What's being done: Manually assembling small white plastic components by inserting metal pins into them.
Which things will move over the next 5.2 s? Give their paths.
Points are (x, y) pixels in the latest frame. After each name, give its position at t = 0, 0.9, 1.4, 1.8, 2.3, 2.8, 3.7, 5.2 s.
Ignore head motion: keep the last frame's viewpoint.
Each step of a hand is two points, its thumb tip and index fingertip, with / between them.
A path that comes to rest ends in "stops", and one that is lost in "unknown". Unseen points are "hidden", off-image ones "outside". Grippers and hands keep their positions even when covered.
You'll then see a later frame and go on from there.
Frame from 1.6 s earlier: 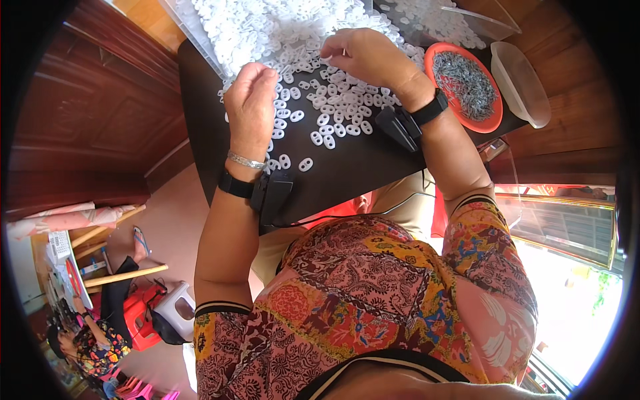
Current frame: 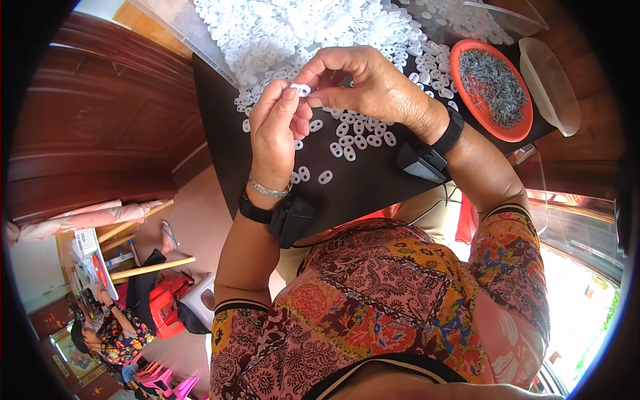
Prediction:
white oval plastic piece: hidden hidden hidden (307, 84) (293, 86) (289, 84) (293, 82) (298, 79)
left hand: (291, 88)/(303, 95) (276, 81)/(288, 91) (287, 82)/(298, 92) (298, 87)/(307, 91) (290, 90)/(299, 93) (289, 88)/(299, 89) (290, 83)/(295, 94) (299, 79)/(306, 87)
right hand: (314, 101)/(302, 88) (324, 90)/(316, 80) (332, 91)/(326, 87) (315, 79)/(308, 74) (303, 91)/(297, 84) (300, 87)/(302, 83) (457, 75)/(455, 70) (325, 44)/(320, 44)

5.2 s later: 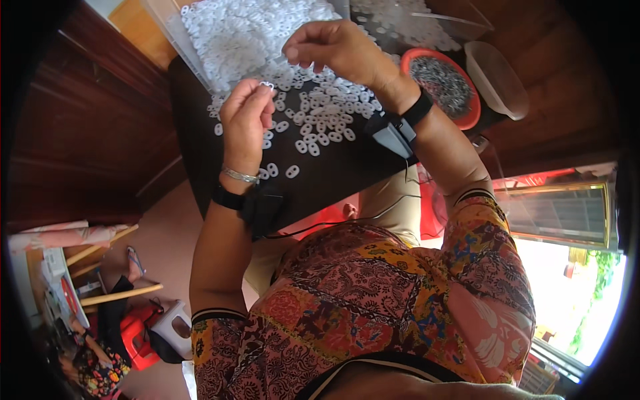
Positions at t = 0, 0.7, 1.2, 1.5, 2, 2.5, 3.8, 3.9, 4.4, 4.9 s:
white oval plastic piece: (267, 86) (270, 96) (273, 98) (273, 99) (269, 95) (239, 85) (256, 89) (256, 89) (262, 93) (259, 94)
small metal pin: (283, 54) (269, 89) (273, 91) (273, 95) (271, 94) hidden hidden hidden hidden hidden
white oval plastic cover: hidden hidden hidden hidden hidden (285, 105) (267, 89) (267, 89) (266, 82) (269, 81)
left hand: (268, 87)/(273, 94) (267, 97)/(272, 107) (270, 98)/(272, 111) (273, 101)/(275, 113) (266, 98)/(271, 106) (237, 86)/(247, 93) (246, 90)/(261, 97) (248, 91)/(262, 98) (250, 94)/(266, 100) (252, 94)/(262, 105)
right hand: (294, 53)/(289, 54) (276, 89)/(274, 91) (280, 89)/(280, 90) (280, 93)/(285, 94) (278, 91)/(280, 92) (285, 111)/(283, 100) (277, 86)/(266, 79) (277, 85)/(268, 75) (276, 85)/(263, 71) (280, 79)/(265, 73)

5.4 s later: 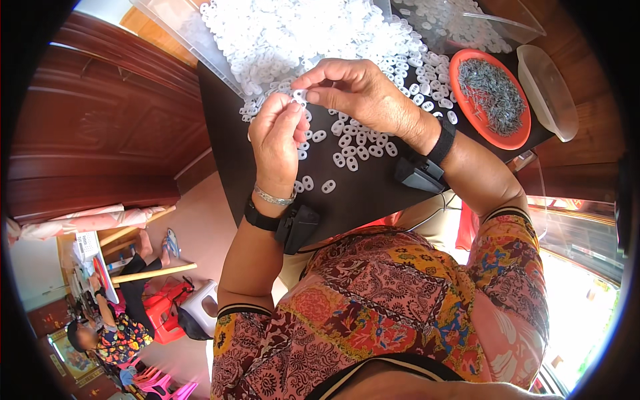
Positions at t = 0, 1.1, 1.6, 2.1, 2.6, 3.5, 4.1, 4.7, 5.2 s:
right hand: (311, 99)/(295, 88) (309, 109)/(294, 87) (310, 112)/(293, 85) (313, 114)/(292, 91) (307, 121)/(295, 94) stops

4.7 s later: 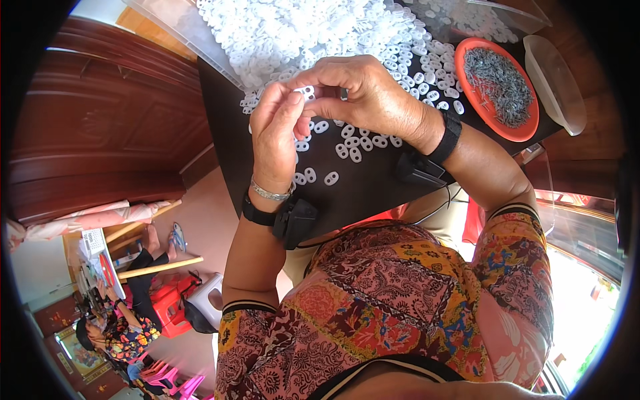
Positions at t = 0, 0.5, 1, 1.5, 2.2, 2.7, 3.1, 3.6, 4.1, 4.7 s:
white oval plastic piece: (305, 97) (304, 98) (305, 100) (306, 105) (292, 116) (300, 98) (306, 85) (304, 96) stops
white oval plastic cover: (304, 91) (304, 93) (305, 97) (306, 103) (293, 114) (300, 96) (306, 82) (304, 94) stops
left hand: (297, 91)/(308, 95) (288, 89)/(301, 103) (291, 95)/(301, 113) (289, 99)/(299, 118) (269, 111)/(287, 113) (276, 116)/(298, 122) (284, 92)/(307, 98) (286, 93)/(300, 105) (287, 95)/(301, 109) (293, 93)/(305, 104)
right hand: (309, 111)/(293, 85) (308, 112)/(296, 87) (308, 115)/(297, 95) (310, 119)/(299, 101) (299, 133)/(299, 115) (297, 129)/(299, 113) (305, 98)/(296, 80) (309, 112)/(295, 90) (307, 114)/(295, 91) (309, 110)/(299, 93)

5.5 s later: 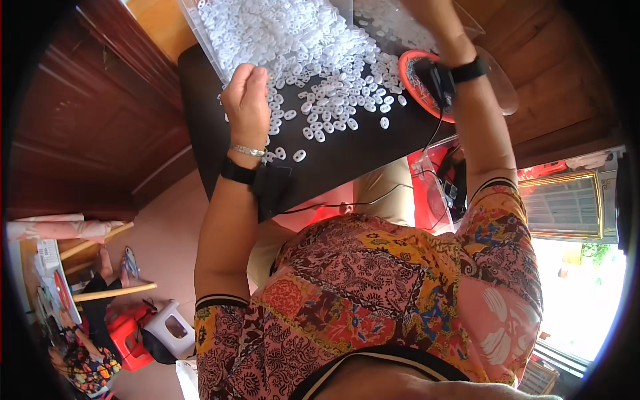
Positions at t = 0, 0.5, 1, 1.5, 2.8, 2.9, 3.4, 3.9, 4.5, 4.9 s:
white oval plastic piece: hidden hidden hidden (268, 77) (263, 82) (262, 83) (262, 85) (257, 84) (256, 82) (261, 81)
left hand: (261, 68)/(265, 82) (254, 69)/(257, 77) (260, 68)/(261, 77) (260, 78)/(277, 92) (264, 87)/(265, 96) (264, 87)/(266, 97) (262, 89)/(269, 94) (256, 86)/(261, 93) (251, 79)/(258, 90) (260, 82)/(267, 93)
right hand: outside (299, 82)/(301, 80) (304, 75)/(304, 74) (276, 70)/(273, 70) (273, 88)/(265, 82) (273, 88)/(266, 82) (276, 90)/(274, 85) (270, 90)/(272, 88) (382, 56)/(380, 48) (410, 81)/(409, 77)

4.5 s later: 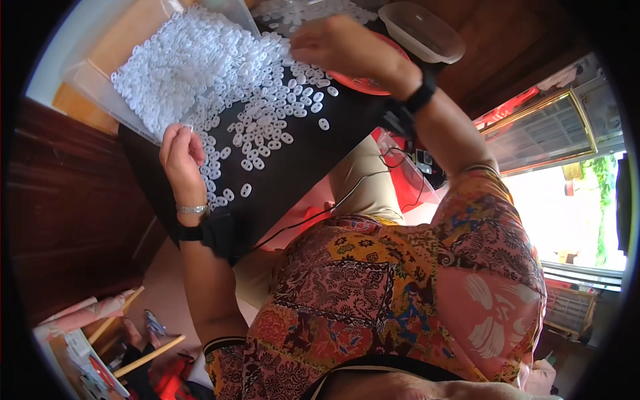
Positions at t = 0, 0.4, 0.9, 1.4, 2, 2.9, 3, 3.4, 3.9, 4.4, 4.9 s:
white oval plastic piece: (188, 128) (193, 125) (199, 122) (201, 120) (196, 127) (205, 135) (203, 135) (203, 132) (197, 129) (201, 129) (172, 133)
small metal pin: hidden hidden hidden (217, 74) (198, 120) (203, 132) (201, 132) (201, 130) (198, 120) (201, 125) hidden
left hand: (183, 127)/(192, 134) (192, 126)/(202, 134) (200, 123)/(207, 135) (199, 123)/(206, 128) (194, 128)/(204, 133) (204, 135)/(212, 141) (202, 135)/(211, 141) (201, 132)/(209, 136) (196, 131)/(204, 136) (200, 130)/(208, 137) (169, 134)/(178, 137)
right hand: (295, 56)/(293, 48) (345, 66)/(344, 63) (344, 63)/(344, 60) (227, 70)/(229, 74) (201, 115)/(201, 121) (207, 130)/(211, 131) (207, 130)/(211, 132) (204, 128)/(207, 130) (201, 115)/(198, 118) (207, 123)/(208, 124) (230, 163)/(226, 152)

